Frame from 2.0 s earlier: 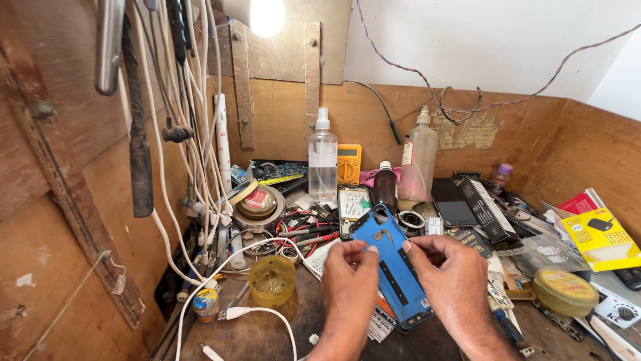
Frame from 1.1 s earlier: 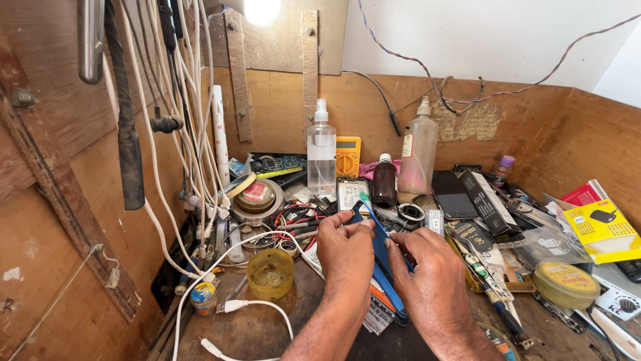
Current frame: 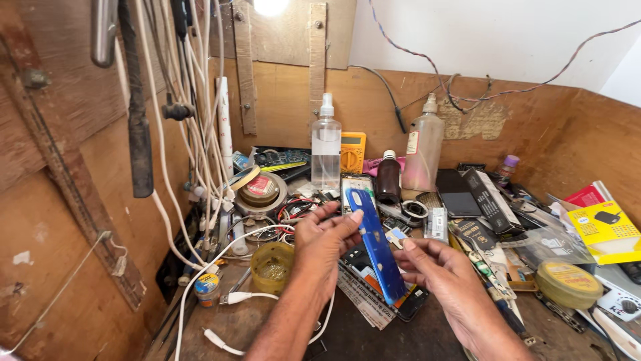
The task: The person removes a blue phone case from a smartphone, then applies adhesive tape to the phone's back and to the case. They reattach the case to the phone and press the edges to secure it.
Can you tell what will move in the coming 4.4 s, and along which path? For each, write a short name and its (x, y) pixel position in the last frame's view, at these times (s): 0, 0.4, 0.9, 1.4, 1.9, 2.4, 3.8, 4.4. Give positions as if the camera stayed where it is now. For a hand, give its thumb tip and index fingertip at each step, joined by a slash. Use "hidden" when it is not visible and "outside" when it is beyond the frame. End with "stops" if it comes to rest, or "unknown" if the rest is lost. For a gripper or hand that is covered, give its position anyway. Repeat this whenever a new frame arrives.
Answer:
blue phone back case: (376, 246) (375, 251) (370, 251) (370, 252) (367, 255) (366, 255) (411, 253) (402, 268)
left hand: (357, 215)/(338, 204) (349, 224)/(347, 216) (348, 226)/(347, 220) (347, 226)/(347, 221) (347, 227)/(346, 221) (345, 226)/(346, 222) (384, 208)/(350, 202) (398, 234)/(387, 222)
right hand: (411, 246)/(399, 247) (401, 251)/(399, 244) (374, 273)/(384, 270) (368, 275)/(379, 278) (372, 271)/(379, 274) (385, 256)/(382, 264) (439, 257)/(457, 243) (426, 274)/(439, 259)

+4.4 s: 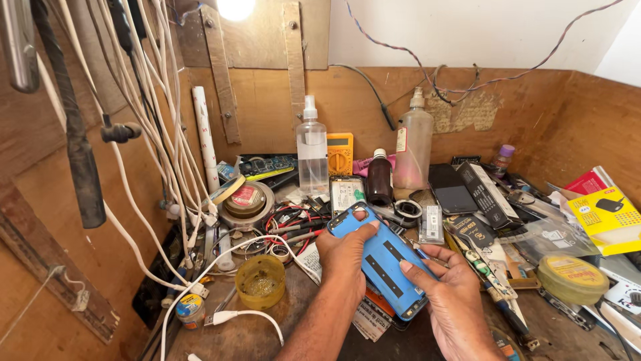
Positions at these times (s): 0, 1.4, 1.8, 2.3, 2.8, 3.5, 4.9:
blue phone back case: (383, 261) (359, 272) (360, 274) (355, 274) (353, 272) (347, 272) (340, 271)
left hand: (376, 225)/(364, 214) (353, 234)/(347, 223) (354, 235)/(348, 224) (350, 237)/(345, 226) (348, 237)/(341, 224) (343, 239)/(336, 226) (339, 238)/(330, 229)
right hand: (407, 265)/(423, 248) (374, 224)/(369, 234) (370, 229)/(361, 234) (364, 231)/(360, 236) (364, 231)/(362, 232) (360, 248)/(365, 227) (364, 268)/(357, 263)

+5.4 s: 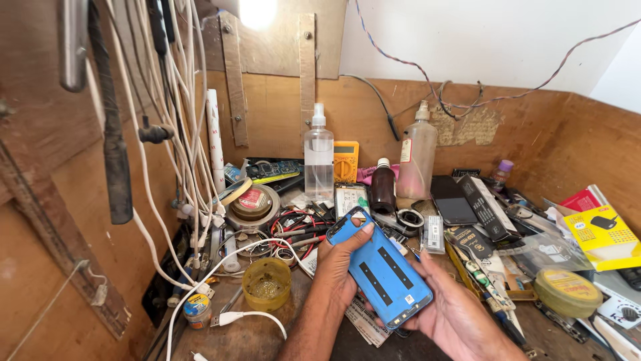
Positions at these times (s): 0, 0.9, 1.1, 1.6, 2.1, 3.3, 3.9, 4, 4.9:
blue phone back case: (380, 268) (407, 260) (388, 257) (365, 279) (365, 293) (363, 291) (358, 295) (363, 296) (379, 293)
left hand: (369, 229)/(360, 223) (346, 313)/(339, 303) (352, 313)/(340, 286) (341, 318)/(332, 295) (335, 324)/(325, 304) (336, 322)/(321, 310) (317, 272)/(319, 257) (326, 273)/(321, 268) (346, 246)/(342, 249)
right hand: (429, 251)/(387, 259) (430, 269)/(409, 256) (412, 287)/(401, 258) (369, 309)/(366, 268) (376, 324)/(369, 280) (374, 324)/(366, 280) (366, 328)/(361, 282) (370, 329)/(363, 283) (388, 332)/(378, 283)

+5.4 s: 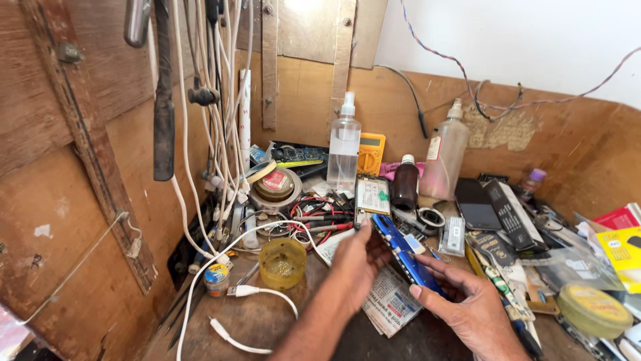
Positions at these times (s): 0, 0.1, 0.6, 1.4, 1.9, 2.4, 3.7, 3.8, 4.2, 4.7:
blue phone back case: (408, 261) (405, 253) (390, 261) (393, 261) (389, 264) (392, 264) (415, 254) (412, 256) (430, 250) (431, 248)
left hand: (365, 222)/(384, 226) (367, 223)/(392, 227) (355, 226)/(384, 228) (350, 224)/(384, 221) (349, 223)/(384, 221) (351, 223)/(383, 221) (375, 241)/(373, 229) (373, 244)/(366, 232) (374, 243)/(374, 230) (377, 242)/(378, 230)
right hand: (418, 293)/(420, 263) (419, 287)/(420, 256) (412, 290)/(411, 261) (403, 290)/(414, 263) (398, 294)/(407, 263) (397, 294)/(408, 261) (421, 281)/(430, 257) (419, 285)/(425, 257) (421, 275)/(444, 246) (419, 263)/(419, 231)

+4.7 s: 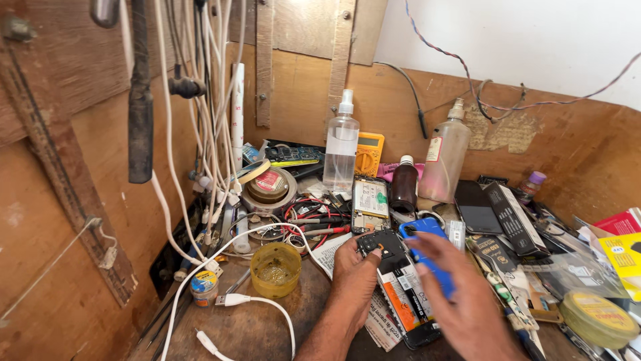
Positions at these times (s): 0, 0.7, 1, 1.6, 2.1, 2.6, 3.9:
right hand: (425, 274)/(425, 238) (406, 254)/(406, 241) (379, 247)/(392, 255) (386, 245)/(396, 251) (384, 244)/(393, 249) (388, 243)/(394, 249) (389, 237)/(393, 252)

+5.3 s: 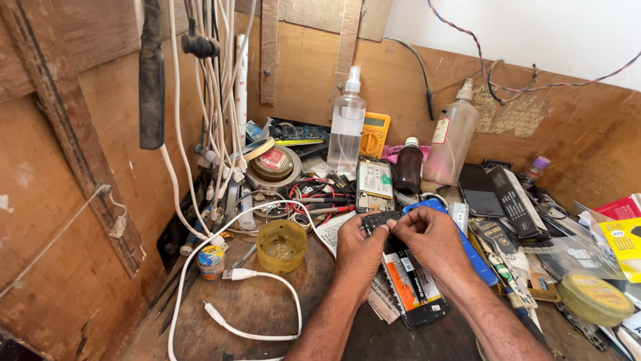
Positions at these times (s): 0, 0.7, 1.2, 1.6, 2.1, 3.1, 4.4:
blue phone back case: (457, 240) (457, 240) (457, 240) (457, 240) (457, 240) (446, 241) (438, 254)
opened smartphone with exposed battery: (406, 270) (405, 271) (405, 269) (414, 273) (405, 281) (399, 284) (399, 284)
left hand: (386, 226)/(384, 215) (385, 229)/(384, 216) (387, 229)/(384, 216) (398, 227)/(390, 211) (358, 262)/(362, 235) (349, 290)/(366, 250) (366, 233)/(373, 220)
right hand: (391, 223)/(399, 232) (392, 224)/(400, 234) (407, 259)/(433, 242) (400, 295)/(439, 254) (389, 297)/(433, 259) (439, 257)/(469, 238) (459, 242)/(423, 253)

